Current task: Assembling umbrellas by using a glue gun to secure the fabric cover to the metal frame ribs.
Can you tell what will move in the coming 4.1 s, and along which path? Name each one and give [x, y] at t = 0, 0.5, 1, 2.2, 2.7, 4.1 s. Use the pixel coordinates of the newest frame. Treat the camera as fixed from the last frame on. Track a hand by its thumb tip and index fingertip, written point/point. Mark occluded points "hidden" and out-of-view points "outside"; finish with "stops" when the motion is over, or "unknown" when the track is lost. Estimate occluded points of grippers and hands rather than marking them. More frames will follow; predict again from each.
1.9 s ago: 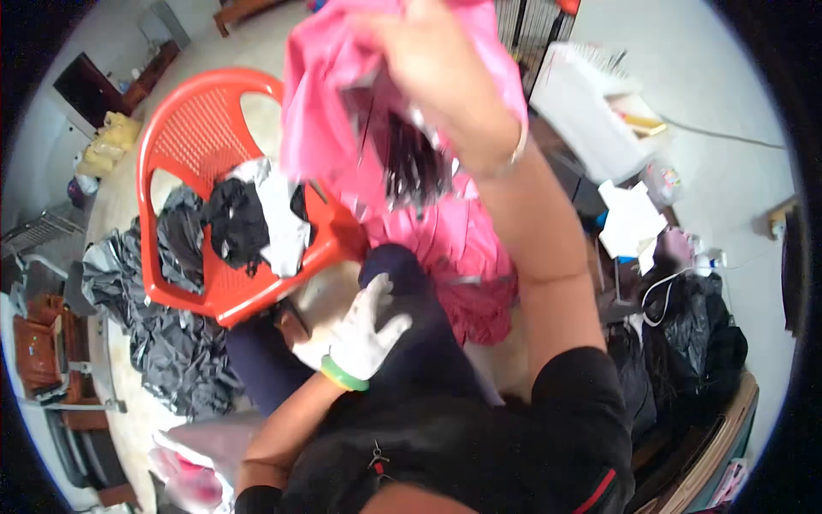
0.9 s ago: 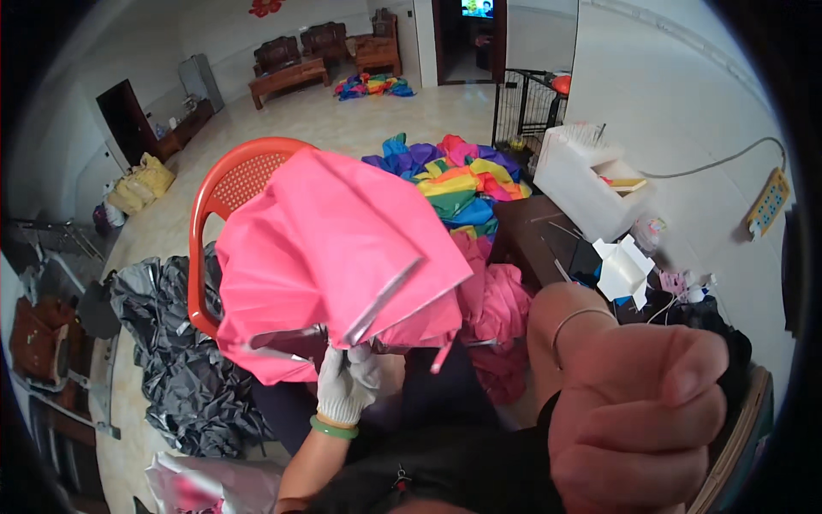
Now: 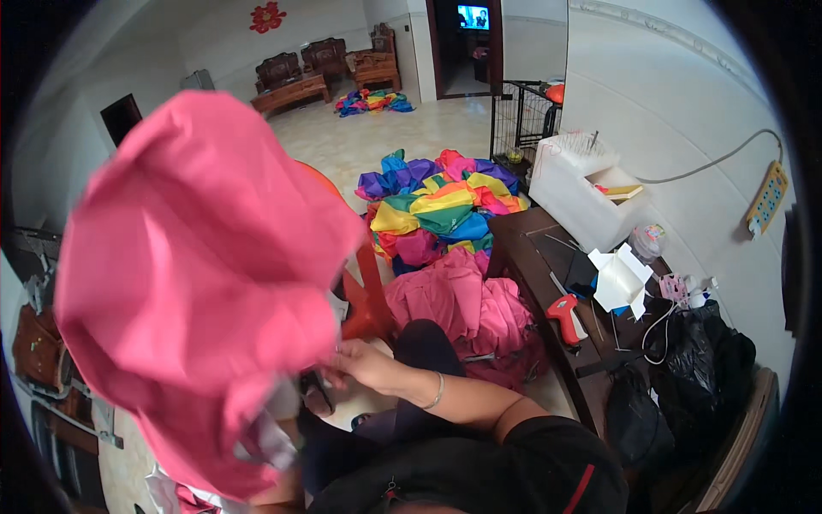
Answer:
pink umbrella with silver lining: [205, 283] [312, 291] [238, 258] [113, 171] [105, 170] [82, 192]
left hand: [187, 331]/[199, 323] [311, 337]/[333, 340] [237, 285]/[247, 274] [112, 210]/[127, 202] [78, 189]/[91, 184] [126, 179]/[134, 187]
right hand: [321, 357]/[321, 376] [337, 364]/[336, 376] [322, 387]/[323, 405] [282, 366]/[287, 383] [253, 384]/[259, 396] [313, 418]/[315, 427]

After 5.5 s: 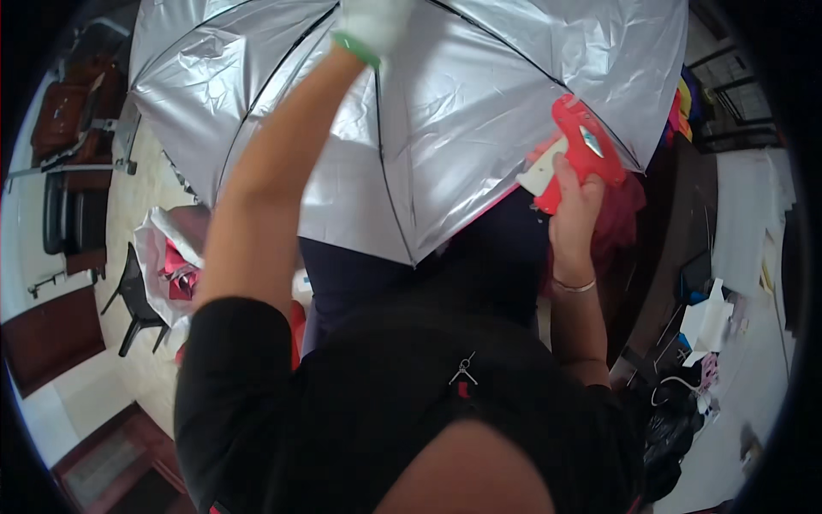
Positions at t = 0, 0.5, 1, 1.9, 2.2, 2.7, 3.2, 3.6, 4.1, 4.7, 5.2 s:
pink umbrella with silver lining: [417, 84] [389, 58] [391, 38] [394, 41] [392, 40] [393, 38] [399, 44] [406, 85] [411, 101] stops
red glue gun with white trigger: [575, 152] [538, 134] [457, 66] [438, 78] [444, 75] [438, 76] [504, 126] [468, 157] [444, 179] stops
left hand: [402, 4]/outside [395, 115]/[379, 97] [394, 91]/[381, 91] [399, 78]/[402, 85] [397, 78]/[400, 84] [404, 77]/[408, 83] [419, 121]/[399, 111] [418, 147]/[404, 146] [413, 167]/[416, 174] [410, 169]/[414, 178] [409, 171]/[413, 182]
right hand: [562, 165]/[556, 149] [533, 132]/[521, 123] [458, 64]/[446, 56] [429, 88]/[427, 79] [430, 83]/[425, 80] [423, 86]/[419, 87] [490, 131]/[480, 119] [458, 159]/[450, 148] [437, 191]/[438, 177] [439, 189]/[436, 181] [438, 186]/[431, 181]

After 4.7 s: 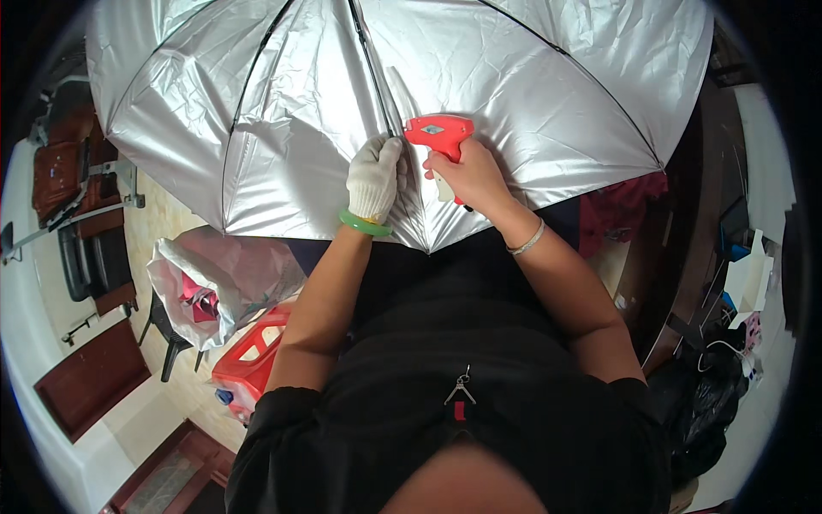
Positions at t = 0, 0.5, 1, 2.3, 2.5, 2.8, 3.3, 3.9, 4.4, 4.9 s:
pink umbrella with silver lining: [385, 71] [384, 72] [388, 63] [370, 8] [370, 4] outside [358, 1] [357, 2] outside [409, 55]
red glue gun with white trigger: [442, 141] [442, 144] [435, 143] [491, 96] [451, 35] [415, 31] [414, 40] [421, 35] [415, 36] [516, 77]
left hand: [395, 141]/[404, 150] [394, 143]/[403, 154] [403, 146]/[410, 147] [397, 101]/[372, 90] [388, 76]/[362, 68] [368, 44]/[361, 52] [367, 41]/[375, 48] [369, 40]/[377, 48] [373, 38]/[382, 47] [398, 50]/[376, 49]
right hand: [432, 156]/[429, 148] [429, 153]/[422, 149] [420, 154]/[416, 153] [478, 98]/[468, 88] [442, 42]/[434, 35] [408, 40]/[405, 33] [404, 52]/[407, 45] [407, 47]/[401, 43] [401, 51]/[399, 50] [498, 85]/[484, 76]

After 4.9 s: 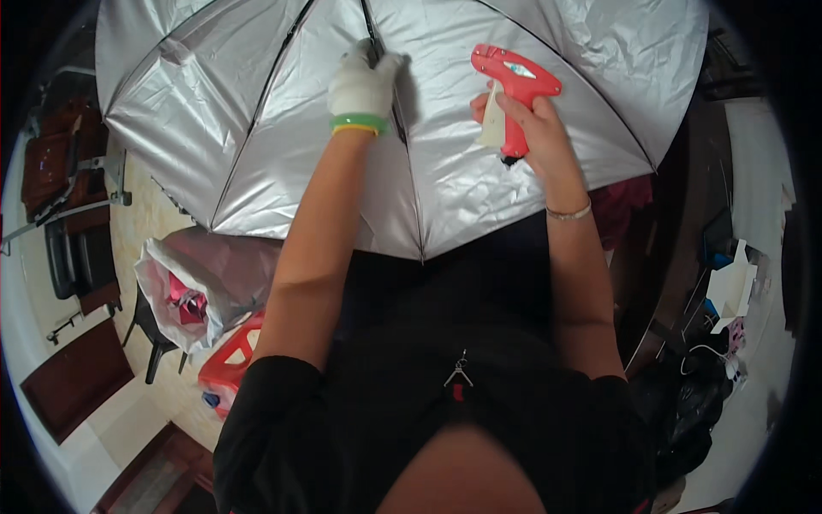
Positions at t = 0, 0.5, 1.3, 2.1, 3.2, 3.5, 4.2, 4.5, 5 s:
pink umbrella with silver lining: [408, 64] [392, 89] [392, 88] [391, 90] [387, 83] [395, 54] [377, 28] [366, 12] [358, 7]
red glue gun with white trigger: [514, 91] [467, 103] [438, 142] [440, 143] [501, 140] [628, 88] [522, 110] [441, 33] [412, 46]
left hand: [398, 59]/[376, 56] [401, 114]/[385, 119] [400, 142]/[406, 149] [405, 142]/[410, 144] [406, 125]/[375, 114] [360, 63]/[343, 33] [394, 101]/[361, 78] [384, 78]/[356, 59] [369, 48]/[373, 58]
right hand: [496, 99]/[482, 89] [451, 110]/[443, 105] [430, 155]/[427, 149] [430, 153]/[422, 148] [488, 141]/[470, 138] [611, 86]/[587, 70] [504, 110]/[496, 94] [441, 39]/[425, 32] [408, 59]/[409, 46]

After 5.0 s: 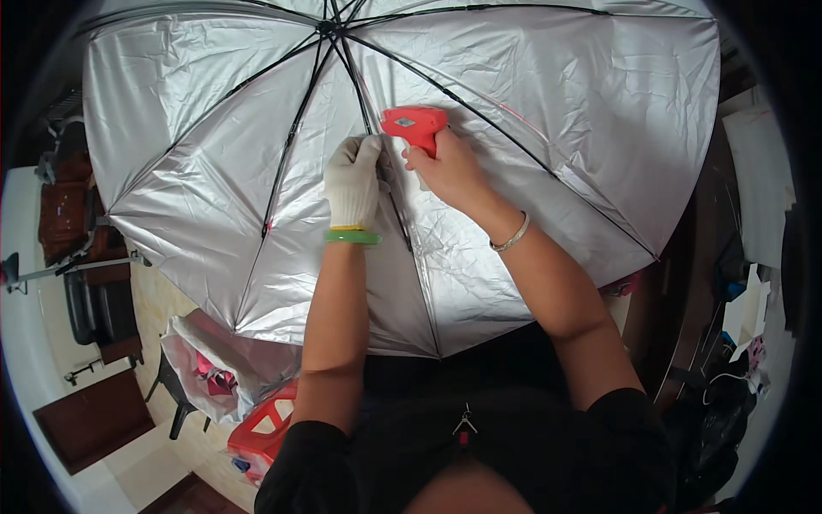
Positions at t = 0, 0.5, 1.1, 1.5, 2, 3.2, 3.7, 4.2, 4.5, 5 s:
pink umbrella with silver lining: [360, 93] [359, 92] [360, 90] [362, 91] [360, 89] [387, 162] [391, 173] [386, 171] [396, 125] [374, 61]
red glue gun with white trigger: [417, 132] [426, 137] [426, 130] [428, 134] [424, 129] [454, 231] [453, 236] [448, 234] [450, 234] [637, 180]
left hand: [375, 139]/[380, 147] [374, 140]/[382, 149] [373, 140]/[381, 149] [374, 140]/[383, 147] [381, 137]/[389, 146] [407, 222]/[406, 219] [412, 230]/[418, 240] [414, 232]/[419, 244] [420, 235]/[423, 232] [371, 170]/[356, 137]
right hand: [415, 148]/[414, 131] [412, 146]/[406, 143] [417, 144]/[418, 137] [415, 144]/[408, 140] [411, 143]/[406, 140] [443, 240]/[437, 231] [440, 250]/[438, 242] [436, 245]/[430, 239] [435, 245]/[432, 251] [621, 172]/[594, 152]

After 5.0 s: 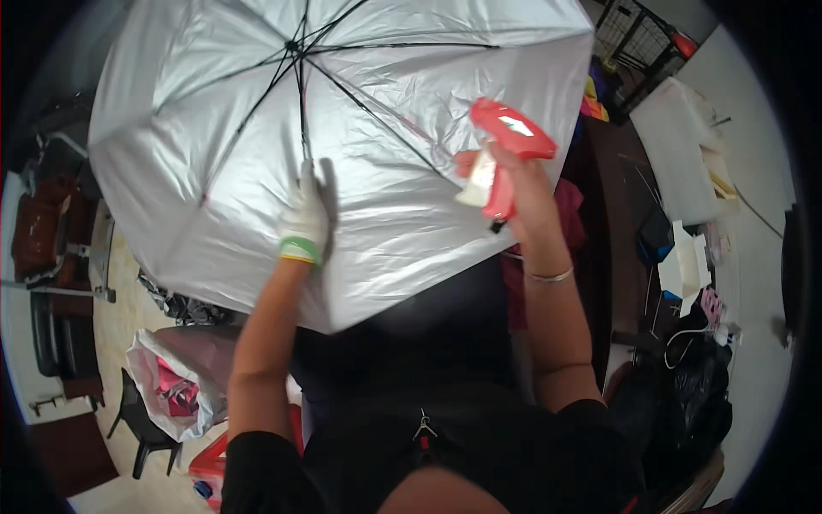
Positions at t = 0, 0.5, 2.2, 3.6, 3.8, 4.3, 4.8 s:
pink umbrella with silver lining: [321, 103] [323, 114] [315, 118] [331, 163] [328, 169] stops
red glue gun with white trigger: [507, 149] [442, 197] [364, 150] [396, 221] [389, 234] stops
left hand: [317, 189]/[305, 163] [310, 171]/[291, 160] [326, 159]/[331, 164] [351, 228]/[344, 229] [352, 237]/[354, 239] [351, 239]/[356, 246] [352, 240]/[360, 247]
right hand: [488, 143]/[473, 140] [434, 200]/[421, 194] [353, 159]/[349, 160] [391, 232]/[381, 224] [381, 248]/[374, 238] [381, 258]/[380, 249] [377, 249]/[371, 246]

